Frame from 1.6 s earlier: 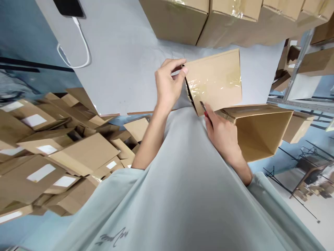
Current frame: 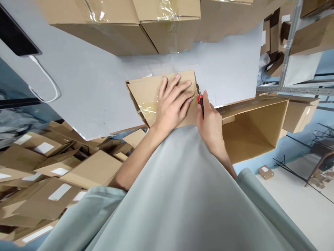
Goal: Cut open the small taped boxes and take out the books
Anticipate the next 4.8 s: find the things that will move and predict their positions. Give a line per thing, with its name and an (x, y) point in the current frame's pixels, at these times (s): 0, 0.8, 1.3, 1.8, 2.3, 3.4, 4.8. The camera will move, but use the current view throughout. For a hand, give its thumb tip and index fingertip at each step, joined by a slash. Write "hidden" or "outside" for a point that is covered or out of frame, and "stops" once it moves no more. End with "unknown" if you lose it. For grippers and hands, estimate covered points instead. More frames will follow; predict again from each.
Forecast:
small taped cardboard box: (163, 100) (168, 104) (170, 103) (171, 103) (170, 101) (170, 100) (156, 110)
red and black utility knife: (201, 101) (205, 116) (209, 130) (215, 124) (217, 119) (211, 121) (198, 96)
left hand: (194, 101)/(197, 93) (199, 107)/(198, 101) (198, 105)/(199, 99) (198, 104)/(197, 99) (196, 103)/(195, 99) (197, 100)/(195, 96) (145, 111)/(110, 97)
right hand: (195, 108)/(200, 89) (204, 114)/(207, 100) (207, 135)/(209, 119) (207, 127)/(209, 110) (204, 122)/(207, 106) (203, 129)/(208, 107) (198, 91)/(197, 91)

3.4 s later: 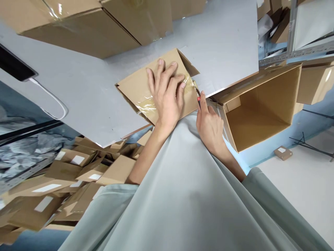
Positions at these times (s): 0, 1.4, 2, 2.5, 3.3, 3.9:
small taped cardboard box: (158, 89) (153, 104) (145, 93) (146, 92) (149, 91) (148, 86)
red and black utility knife: (199, 100) (196, 81) (187, 74) (199, 73) (193, 80) (193, 80)
left hand: (186, 82)/(185, 80) (136, 106)/(99, 99) (90, 103)/(91, 98) unknown
right hand: (202, 115)/(203, 90) (192, 76)/(191, 77) (180, 68)/(183, 73) (191, 65)/(195, 70) (166, 82)/(157, 70) (123, 11)/(132, 18)

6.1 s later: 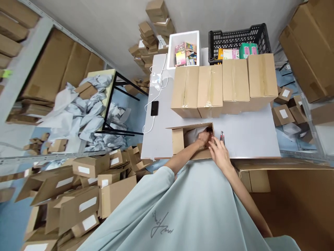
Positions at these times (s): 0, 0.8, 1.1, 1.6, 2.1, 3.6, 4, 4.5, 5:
small pink book: hidden (196, 126) (192, 114) (191, 73) (185, 68) (203, 76) (195, 80) (201, 70) (201, 86)
left hand: (215, 136)/(213, 132) (175, 132)/(174, 133) (148, 124)/(151, 113) (94, 95)/(124, 90) (76, 100)/(109, 94) (137, 104)/(139, 89) (128, 99)/(146, 98) (144, 109)/(149, 97) (125, 101)/(138, 91)
right hand: (210, 147)/(207, 142) (194, 136)/(198, 124) (175, 130)/(177, 120) (121, 92)/(141, 92) (117, 100)/(136, 83) (145, 92)/(157, 90) (143, 93)/(155, 88) (127, 100)/(145, 84) (141, 100)/(155, 95)

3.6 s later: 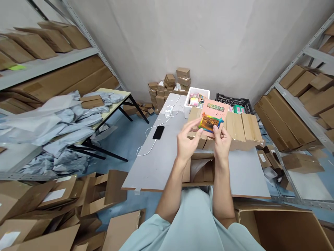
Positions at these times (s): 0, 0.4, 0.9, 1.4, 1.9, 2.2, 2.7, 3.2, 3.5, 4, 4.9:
small taped cardboard box: (201, 170) (201, 170) (201, 170) (201, 170) (201, 170) (201, 170) (201, 170) (201, 170) (202, 170) (166, 169) outside
small pink book: (213, 119) (206, 119) (213, 114) (210, 124) (208, 137) (200, 133) (201, 112) (201, 102) (201, 102) (201, 102) hidden
left hand: (205, 129)/(203, 121) (201, 126)/(200, 127) (208, 133)/(207, 127) (197, 126)/(195, 121) (194, 127)/(194, 125) (194, 134)/(194, 131) (194, 113)/(191, 109) (169, 155)/(167, 158) (180, 168)/(178, 172) (144, 185)/(147, 184) outside
right hand: (214, 124)/(209, 124) (208, 124)/(206, 122) (201, 126)/(205, 119) (205, 127)/(205, 126) (206, 130)/(205, 125) (203, 137)/(203, 137) (203, 115)/(204, 117) (233, 157)/(233, 159) (223, 171)/(221, 174) (187, 166)/(190, 162) outside/(66, 230)

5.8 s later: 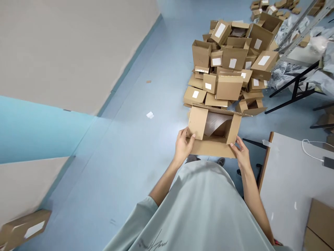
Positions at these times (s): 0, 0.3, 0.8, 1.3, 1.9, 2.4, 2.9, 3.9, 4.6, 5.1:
small taped cardboard box: (213, 131) (175, 129) (162, 96) (164, 67) (186, 74) (187, 74) hidden hidden hidden hidden
left hand: (193, 135)/(190, 128) (155, 133)/(154, 125) (144, 96)/(145, 92) (152, 68)/(151, 66) (177, 73)/(177, 73) (175, 78)/(175, 78) (167, 101)/(168, 99) (239, 197)/(242, 191) outside outside
right hand: (230, 143)/(234, 136) (193, 136)/(201, 131) (172, 102)/(182, 104) (172, 68)/(178, 72) unknown

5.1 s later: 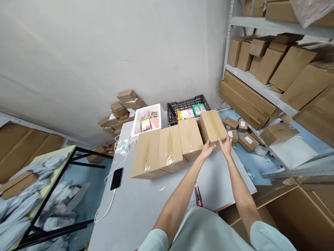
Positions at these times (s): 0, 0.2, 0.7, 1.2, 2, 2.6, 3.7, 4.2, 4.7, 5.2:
small taped cardboard box: (213, 128) (222, 132) (208, 187) (167, 208) (174, 201) (166, 205) (155, 210) (160, 217) (165, 204) (163, 205)
left hand: (219, 144)/(213, 136) (222, 153)/(215, 141) (194, 189)/(197, 175) (122, 213)/(132, 205) (135, 236)/(144, 227) (122, 237)/(138, 226) (90, 250)/(119, 229) (102, 248)/(126, 233) (120, 242)/(137, 234) (119, 242)/(137, 232)
right hand: (219, 136)/(227, 133) (225, 144)/(234, 142) (197, 221)/(218, 202) outside/(126, 249) unknown

